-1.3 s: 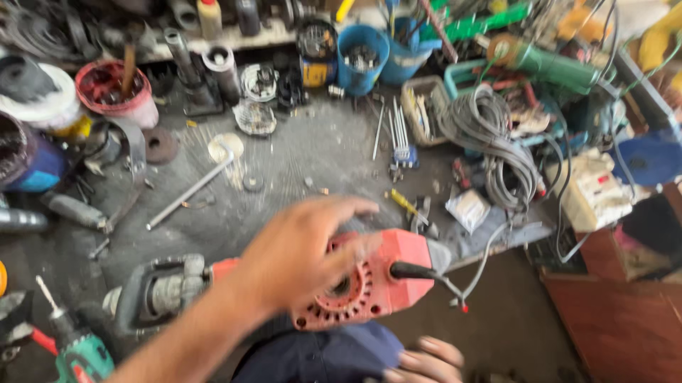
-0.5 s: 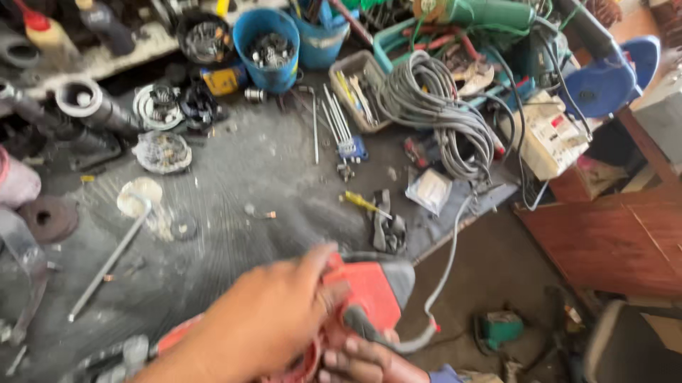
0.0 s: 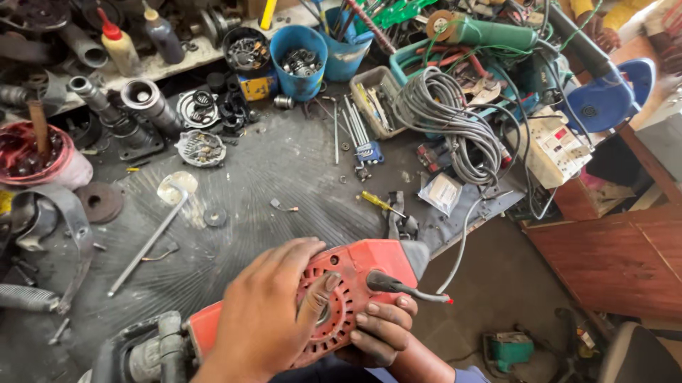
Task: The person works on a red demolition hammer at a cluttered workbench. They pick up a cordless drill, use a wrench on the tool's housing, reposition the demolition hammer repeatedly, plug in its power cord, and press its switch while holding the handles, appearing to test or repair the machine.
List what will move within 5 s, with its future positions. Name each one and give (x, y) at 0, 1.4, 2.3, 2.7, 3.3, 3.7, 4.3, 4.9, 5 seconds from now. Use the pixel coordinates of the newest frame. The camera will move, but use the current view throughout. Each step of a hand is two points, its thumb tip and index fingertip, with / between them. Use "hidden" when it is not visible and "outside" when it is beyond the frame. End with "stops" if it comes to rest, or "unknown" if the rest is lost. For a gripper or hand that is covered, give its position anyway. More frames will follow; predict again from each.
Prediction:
red demolition hammer: (293, 314) (284, 316) (297, 336) (279, 317) (302, 270) (279, 324) (290, 319) (299, 308) (301, 304)
left hand: (330, 274)/(313, 237) (208, 381)/(216, 369) outside/(270, 351) (319, 375)/(265, 318) outside outside outside outside/(346, 344) outside/(337, 342)
right hand: (350, 352)/(360, 336) (523, 231)/(517, 205) (437, 291)/(399, 271) (391, 242)/(379, 233) (411, 194)/(403, 184) (492, 323)/(496, 285) (337, 341)/(423, 268) (341, 336)/(421, 274) (339, 332)/(418, 270)

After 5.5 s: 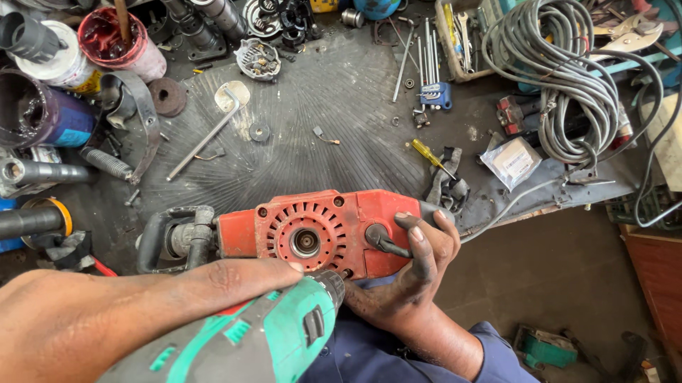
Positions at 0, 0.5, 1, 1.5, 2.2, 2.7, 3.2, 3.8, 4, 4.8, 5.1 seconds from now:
red demolition hammer: (288, 234) (289, 242) (282, 248) (248, 248) (276, 226) (296, 214) (298, 212) (316, 265) (323, 262) (291, 241) (292, 241)
green cordless drill: (256, 338) (374, 364) (144, 347) (104, 317) (187, 281) (231, 265) (225, 264) (334, 205) (283, 223) outside outside
left hand: (227, 360)/(302, 274) outside/(340, 310) outside/(266, 263) (123, 381)/(150, 223) (167, 326)/(229, 205) (206, 340)/(272, 195) (208, 320)/(281, 180) (281, 255)/(335, 208) (211, 296)/(281, 234) outside/(202, 310) outside/(198, 311)
right hand: (316, 272)/(416, 232) (377, 257)/(417, 232) (396, 307)/(475, 229) (398, 229)/(366, 198) (391, 224)/(358, 190) (353, 210)/(351, 194) (358, 204)/(348, 194) (393, 212)/(374, 187) (383, 206)/(371, 191) (369, 193)/(373, 191) (367, 195)/(373, 190)

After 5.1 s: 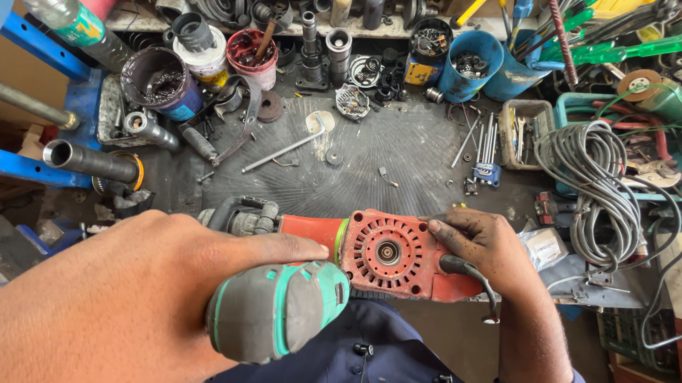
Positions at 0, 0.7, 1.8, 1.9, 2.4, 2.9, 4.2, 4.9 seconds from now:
red demolition hammer: (357, 250) (357, 250) (351, 247) (351, 247) (351, 247) (351, 247) (305, 246) (406, 342)
green cordless drill: (277, 309) (362, 338) (148, 275) (152, 269) hidden hidden (164, 287) (164, 287)
large L-shaped hex wrench: (285, 151) (285, 151) (285, 151) (285, 151) (299, 143) (302, 121) hidden (460, 271)
small round metal cap: (335, 156) (335, 156) (335, 156) (335, 156) (332, 158) (400, 250) hidden hidden
left hand: (247, 348)/(312, 269) (305, 347)/(317, 308) (138, 296)/(174, 247) (140, 288)/(178, 241) (295, 153)/(285, 145) (303, 127)/(298, 122) (577, 294)/(567, 249) (573, 248)/(535, 260)
right hand: (434, 230)/(434, 229) (435, 232)/(434, 229) (430, 174)/(439, 171) (399, 179)/(400, 167) (333, 165)/(318, 160) (404, 266)/(386, 226) (451, 270)/(449, 248) (440, 288)/(469, 243)

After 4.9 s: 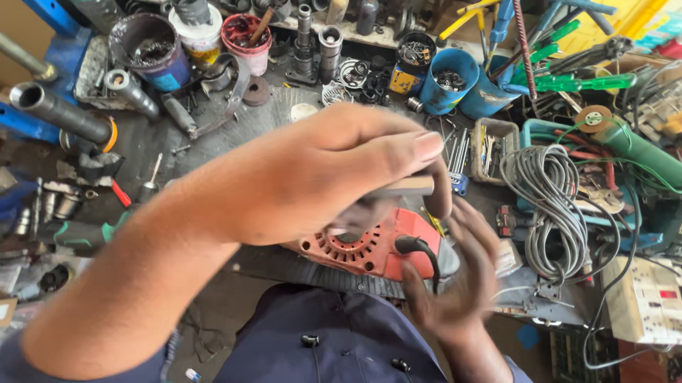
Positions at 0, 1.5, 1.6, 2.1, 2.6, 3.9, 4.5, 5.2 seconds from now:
red demolition hammer: (336, 243) (263, 223) (262, 226) (307, 255) (304, 235) (285, 220) (276, 223) (278, 221)
large L-shaped hex wrench: (394, 188) (327, 213) (345, 214) (418, 125) hidden hidden (405, 196) (351, 209)
left hand: (480, 144)/(458, 178) (412, 224)/(433, 216) (391, 199)/(402, 172) (442, 134)/(454, 114) (444, 218)/(467, 166) (443, 249)/(431, 203) (409, 161)/(441, 198) (400, 215)/(417, 167)
right hand: (393, 264)/(424, 222) (327, 272)/(343, 246) (330, 278)/(350, 240) (329, 272)/(341, 232) (329, 270)/(345, 243) (330, 270)/(359, 236) (332, 278)/(348, 238) (333, 279)/(350, 243)

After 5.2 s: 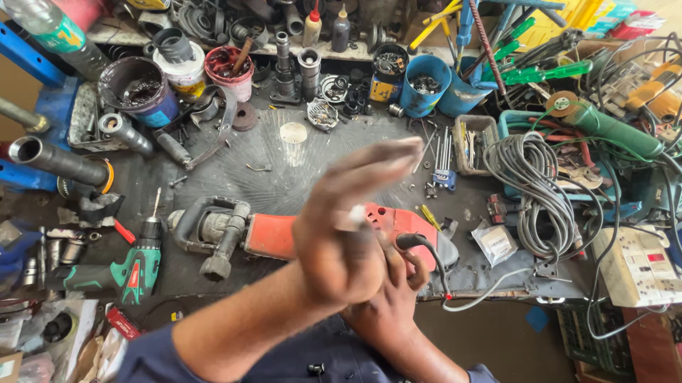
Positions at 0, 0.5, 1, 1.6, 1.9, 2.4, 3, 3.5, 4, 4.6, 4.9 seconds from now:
red demolition hammer: (288, 236) (289, 237) (321, 229) (328, 220) (336, 236) (319, 228) (324, 209) stops
large L-shaped hex wrench: (357, 216) (395, 141) (368, 218) (197, 204) (293, 304) (270, 292) (272, 330) (331, 335) (317, 329) (316, 328) (321, 331)
left hand: (398, 215)/(407, 172) (394, 135)/(424, 162) (406, 246)/(399, 258) (280, 230)/(251, 202) (336, 299)/(320, 292) (291, 304)/(287, 263) (282, 340)/(292, 347) (315, 302)/(332, 305) (316, 297)/(329, 302) stops
right hand: (342, 286)/(354, 249) (338, 279)/(348, 246) (473, 256)/(477, 226) (428, 207)/(418, 207) (442, 256)/(427, 235) (386, 325)/(390, 299) (324, 376)/(331, 348) (357, 366)/(364, 350) (337, 357)/(344, 353) (332, 367)/(336, 346) (348, 368)/(345, 338)

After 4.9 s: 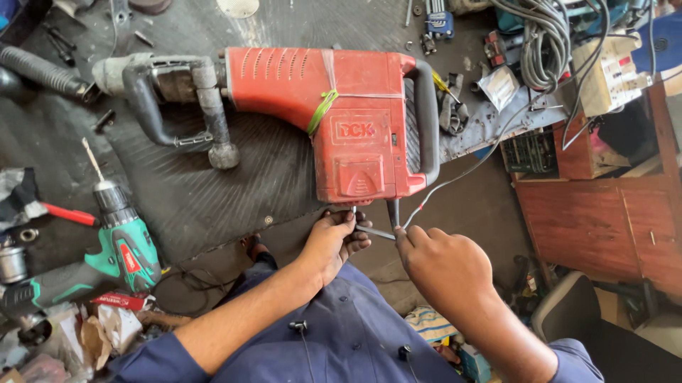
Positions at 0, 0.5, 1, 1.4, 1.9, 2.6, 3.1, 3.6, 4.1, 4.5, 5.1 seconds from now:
red demolition hammer: (325, 101) (325, 101) (325, 101) (325, 103) (313, 126) (313, 133) (304, 145) (294, 148) (304, 132) (316, 110) (309, 97)
large L-shaped hex wrench: (375, 232) (369, 225) (374, 227) (381, 229) (375, 243) (383, 279) (379, 301) (380, 281) (381, 261) (386, 222) (381, 219)
left hand: (360, 201)/(372, 205) (359, 198)/(369, 201) (364, 199)/(372, 206) (245, 114)/(235, 58) (223, 110)/(226, 43) (223, 109)/(227, 48) (213, 127)/(215, 63) (210, 139)/(211, 69) (218, 121)/(215, 59) (235, 121)/(231, 46) (250, 120)/(246, 39)
right hand: (418, 253)/(402, 229) (405, 245)/(406, 240) (417, 246)/(409, 230) (424, 245)/(427, 238) (421, 261)/(426, 257) (430, 286)/(434, 281) (423, 305)/(420, 301) (428, 314)/(422, 315) (431, 271)/(424, 261) (427, 231)/(424, 222) (420, 224)/(422, 221)

